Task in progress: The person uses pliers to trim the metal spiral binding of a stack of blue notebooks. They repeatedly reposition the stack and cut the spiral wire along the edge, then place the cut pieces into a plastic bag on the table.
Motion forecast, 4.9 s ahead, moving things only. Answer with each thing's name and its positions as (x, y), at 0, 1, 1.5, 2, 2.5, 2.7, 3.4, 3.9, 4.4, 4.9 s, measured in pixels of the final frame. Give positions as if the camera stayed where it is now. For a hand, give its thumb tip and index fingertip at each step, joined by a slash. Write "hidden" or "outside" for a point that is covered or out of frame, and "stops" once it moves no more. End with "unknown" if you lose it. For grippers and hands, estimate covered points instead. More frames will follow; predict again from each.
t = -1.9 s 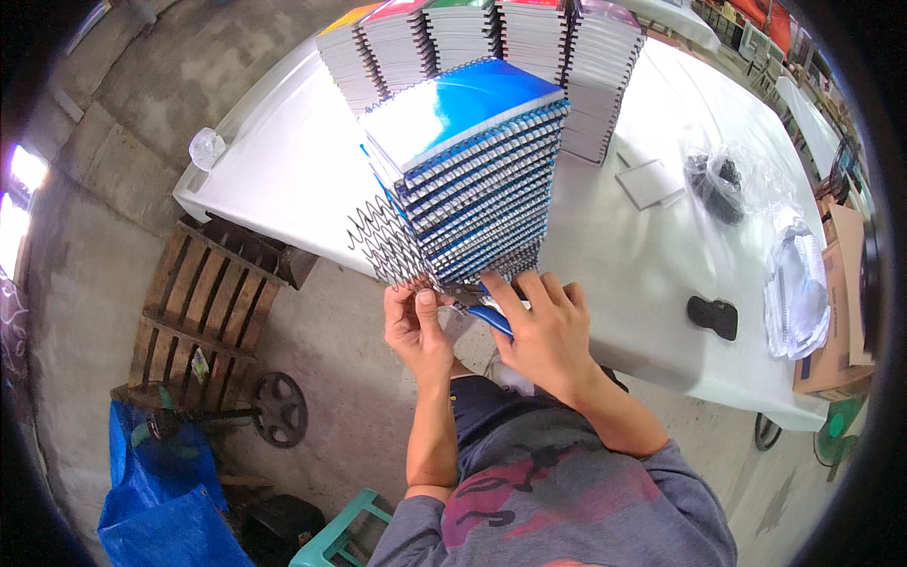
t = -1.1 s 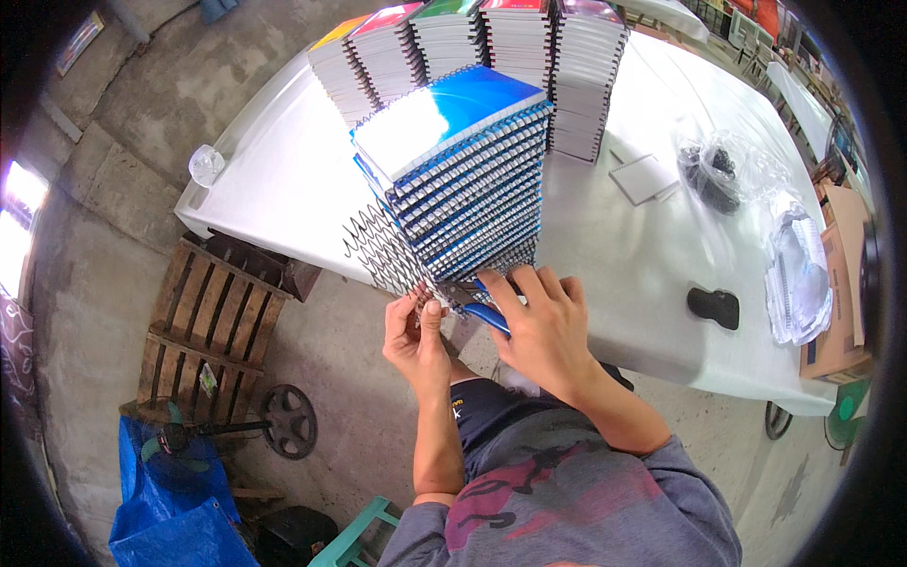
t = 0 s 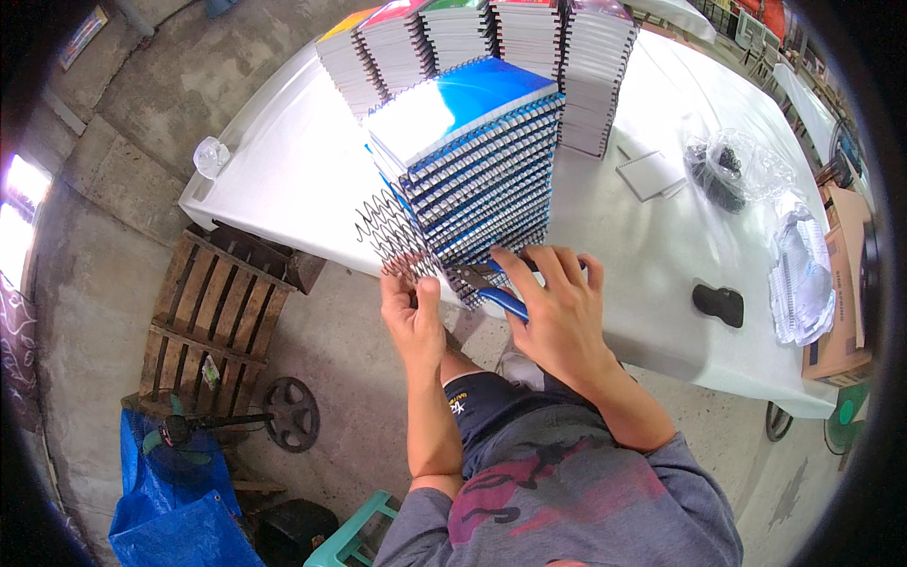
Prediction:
blue-handled cutting pliers: (492, 285) (486, 286) (508, 282) (485, 281) (494, 282) (491, 277) (482, 279) (492, 272) (476, 270) (477, 272)
bunch of black spiral wire offcuts: (412, 283) (422, 273) (425, 283) (423, 282) (431, 289) (433, 292) (431, 289) (410, 297) (396, 290) (397, 287)
left hand: (417, 270)/(417, 263) (417, 272)/(420, 253) (410, 273)/(423, 264) (415, 275)/(423, 268) (406, 274)/(422, 277) (410, 276)/(417, 263) (414, 282)/(425, 267) (381, 276)/(395, 272) (404, 261)/(404, 250) (410, 261)/(412, 251)
right hand: (513, 304)/(502, 253) (506, 308)/(496, 263) (521, 302)/(517, 251) (506, 305)/(498, 254) (512, 298)/(506, 252) (509, 295)/(505, 245) (505, 300)/(494, 253) (511, 289)/(507, 239) (498, 291)/(494, 237) (505, 302)/(489, 248)

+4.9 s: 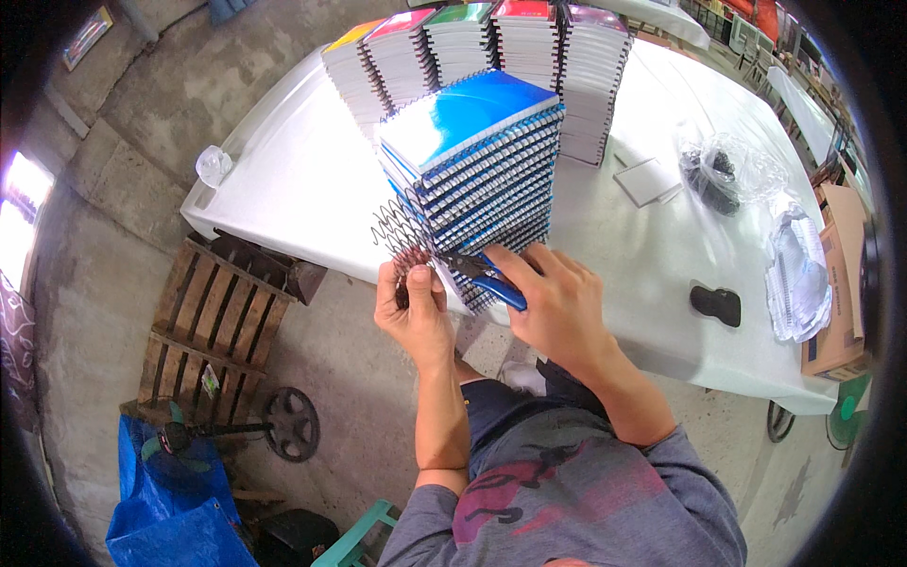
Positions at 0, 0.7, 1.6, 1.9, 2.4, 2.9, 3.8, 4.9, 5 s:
blue-handled cutting pliers: (482, 275) (481, 270) (759, 337) (754, 349) (750, 339) (686, 298) (488, 267) (485, 256) (482, 258)
bunch of black spiral wire offcuts: (405, 289) (407, 296) (644, 289) (716, 165) hidden hidden hidden hidden hidden
left hand: (418, 264)/(419, 255) (424, 272)/(420, 257) (640, 259)/(657, 263) (716, 140)/(715, 145) (764, 114)/(751, 110) (400, 473)/(401, 456) (418, 261)/(401, 241) (420, 262)/(408, 235) (420, 261)/(409, 235)
right hand: (509, 305)/(494, 251) (506, 294)/(495, 239) (749, 330)/(765, 320) (747, 339)/(762, 329) (741, 341)/(760, 327) (669, 305)/(685, 262) (503, 294)/(497, 232) (511, 284)/(507, 219) (505, 284)/(499, 219)

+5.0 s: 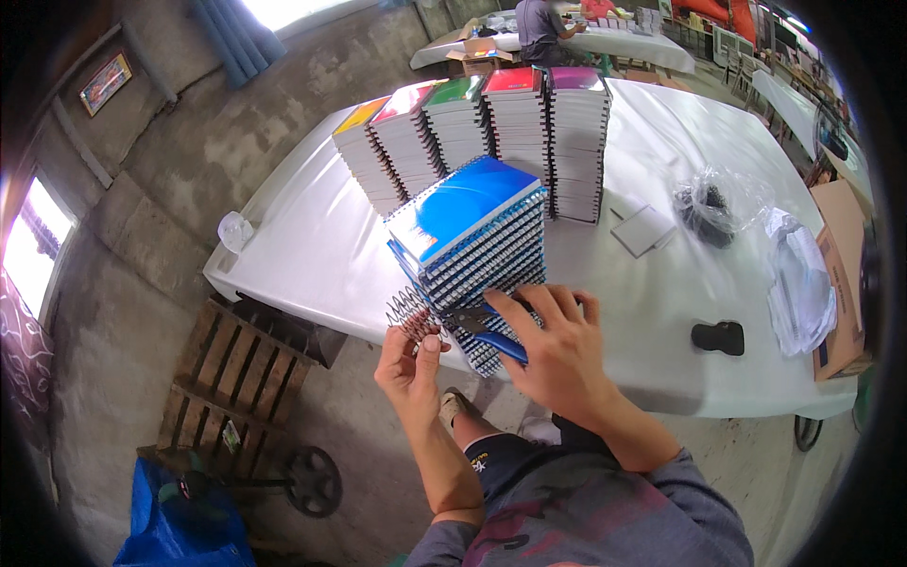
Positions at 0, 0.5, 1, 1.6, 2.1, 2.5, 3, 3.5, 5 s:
blue-handled cutting pliers: (483, 329) (477, 329) (482, 334) (492, 324) (482, 322) (494, 322) (482, 314) (486, 321) (474, 312)
bunch of black spiral wire offcuts: (422, 337) (423, 339) (442, 356) (417, 372) (409, 323) (412, 318) (418, 323) (427, 337) (407, 314)
left hand: (429, 334)/(420, 311) (428, 336)/(420, 317) (440, 347)/(422, 339) (375, 341)/(390, 337) (410, 313)/(423, 318) (403, 316)/(421, 320) (400, 322)/(421, 320) (435, 334)/(422, 326) (389, 314)/(397, 307)
right hand: (505, 349)/(495, 295) (502, 350)/(490, 302) (508, 350)/(493, 308) (512, 345)/(503, 292) (506, 348)/(494, 294) (513, 339)/(498, 289) (501, 337)/(491, 283) (517, 337)/(493, 293) (493, 332)/(486, 280)

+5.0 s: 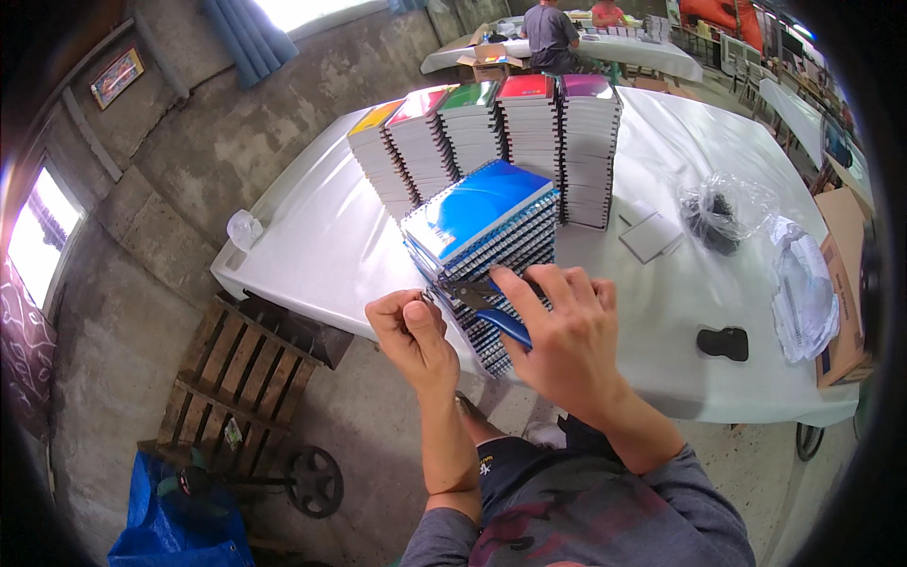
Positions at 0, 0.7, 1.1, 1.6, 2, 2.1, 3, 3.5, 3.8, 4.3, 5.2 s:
blue-handled cutting pliers: (489, 305) (511, 290) (491, 295) (488, 294) (490, 297) (490, 298) (763, 371) (753, 361) (753, 359) (771, 373) (503, 292)
bunch of black spiral wire offcuts: (424, 305) (414, 295) (414, 298) (413, 302) (413, 303) (412, 306) (695, 265) hidden hidden hidden hidden
left hand: (407, 304)/(414, 299) (401, 292)/(406, 283) (400, 300)/(403, 290) (402, 306)/(404, 291) (406, 308)/(400, 294) (404, 312)/(394, 298) (691, 240)/(700, 246) (732, 146)/(726, 158) (746, 127)/(734, 125) (696, 490)/(713, 475) (427, 253)/(457, 224)
right hand: (507, 325)/(502, 273) (525, 315)/(517, 256) (506, 320)/(500, 262) (506, 321)/(497, 263) (517, 322)/(498, 268) (516, 322)/(498, 267) (754, 369)/(770, 355) (744, 365)/(766, 351) (744, 366)/(767, 348) (763, 368)/(781, 356) (514, 323)/(495, 277)

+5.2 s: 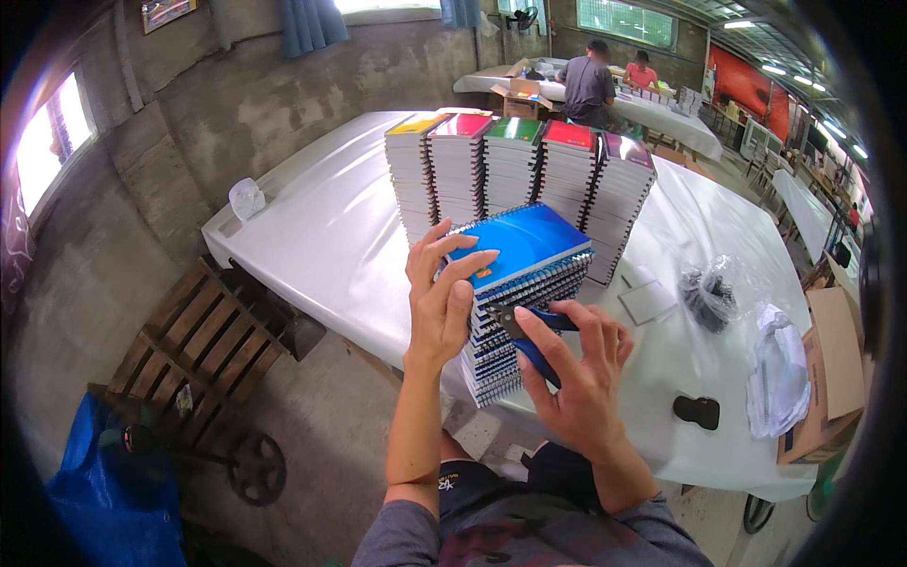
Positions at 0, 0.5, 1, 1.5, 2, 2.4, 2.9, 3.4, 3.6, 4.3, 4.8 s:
blue-handled cutting pliers: (524, 333) (520, 354) (522, 351) (511, 356) (512, 362) (507, 365) (513, 367) (506, 369) stops
left hand: (462, 279)/(491, 257) (468, 288)/(489, 261) (459, 285)/(485, 261) (457, 286)/(486, 261) (454, 288)/(479, 261) stops
right hand: (526, 363)/(523, 318) (514, 376)/(510, 333) (519, 377)/(523, 328) (508, 377)/(513, 331) (506, 382)/(518, 337) (500, 387)/(509, 342) (507, 389)/(519, 343) (503, 391)/(508, 346) (505, 394)/(500, 360) (497, 392)/(505, 348) (502, 396)/(494, 367)

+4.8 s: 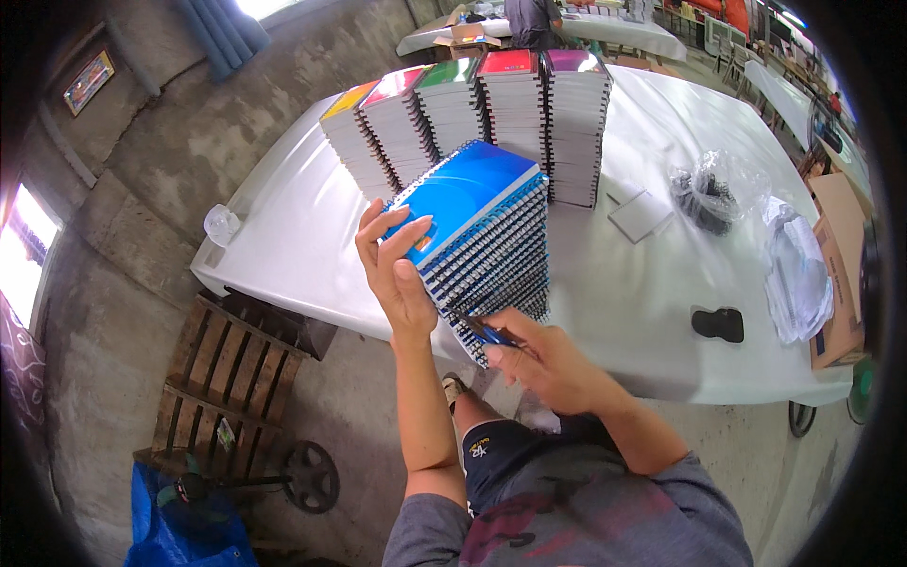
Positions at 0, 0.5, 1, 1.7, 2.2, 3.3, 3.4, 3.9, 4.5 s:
right hand: (491, 359)/(478, 329) (492, 357)/(484, 310) (490, 355)/(479, 339) (486, 361)/(480, 316) (487, 362)/(480, 330) (487, 365)/(484, 342) (487, 367)/(483, 347) (494, 367)/(489, 325) (492, 367)/(489, 328)

